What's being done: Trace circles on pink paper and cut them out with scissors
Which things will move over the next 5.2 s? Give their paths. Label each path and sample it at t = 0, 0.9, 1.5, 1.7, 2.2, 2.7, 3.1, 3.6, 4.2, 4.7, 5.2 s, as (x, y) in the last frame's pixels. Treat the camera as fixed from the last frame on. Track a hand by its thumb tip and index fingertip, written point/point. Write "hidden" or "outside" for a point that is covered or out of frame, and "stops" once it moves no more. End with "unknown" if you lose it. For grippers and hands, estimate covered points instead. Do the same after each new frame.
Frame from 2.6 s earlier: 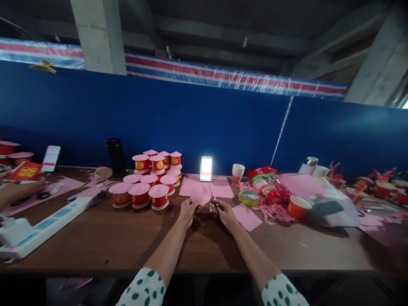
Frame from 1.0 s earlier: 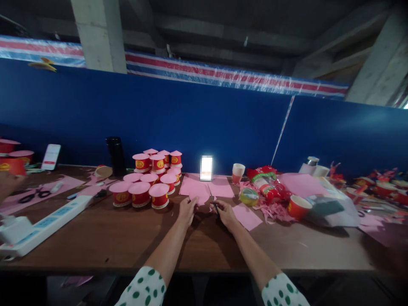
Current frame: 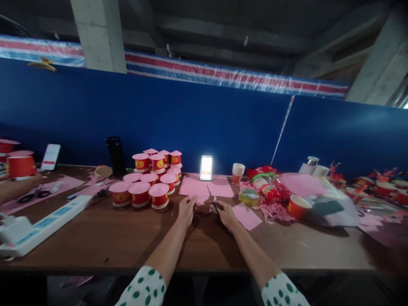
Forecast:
pink paper circle: (199, 193) (200, 194) (201, 194) (205, 198) (209, 203) (209, 201) (208, 202) (207, 201) (205, 199) (202, 197) (201, 197)
left hand: (198, 195)/(196, 200) (200, 196)/(197, 200) (201, 197)/(197, 202) (204, 199)/(201, 201) (207, 203)/(207, 199) (208, 204)/(207, 200) (209, 205)/(207, 199) (207, 203)/(205, 200) (205, 201)/(204, 199) (201, 197)/(200, 199) (200, 196)/(199, 199)
right hand: (211, 206)/(209, 204) (215, 200)/(215, 197) (216, 200)/(222, 202) (217, 199)/(222, 198) (213, 204)/(219, 195) (213, 204)/(219, 193) (213, 204)/(218, 194) (212, 205)/(217, 195) (211, 205)/(217, 196) (214, 201)/(212, 198) (213, 203)/(210, 203)

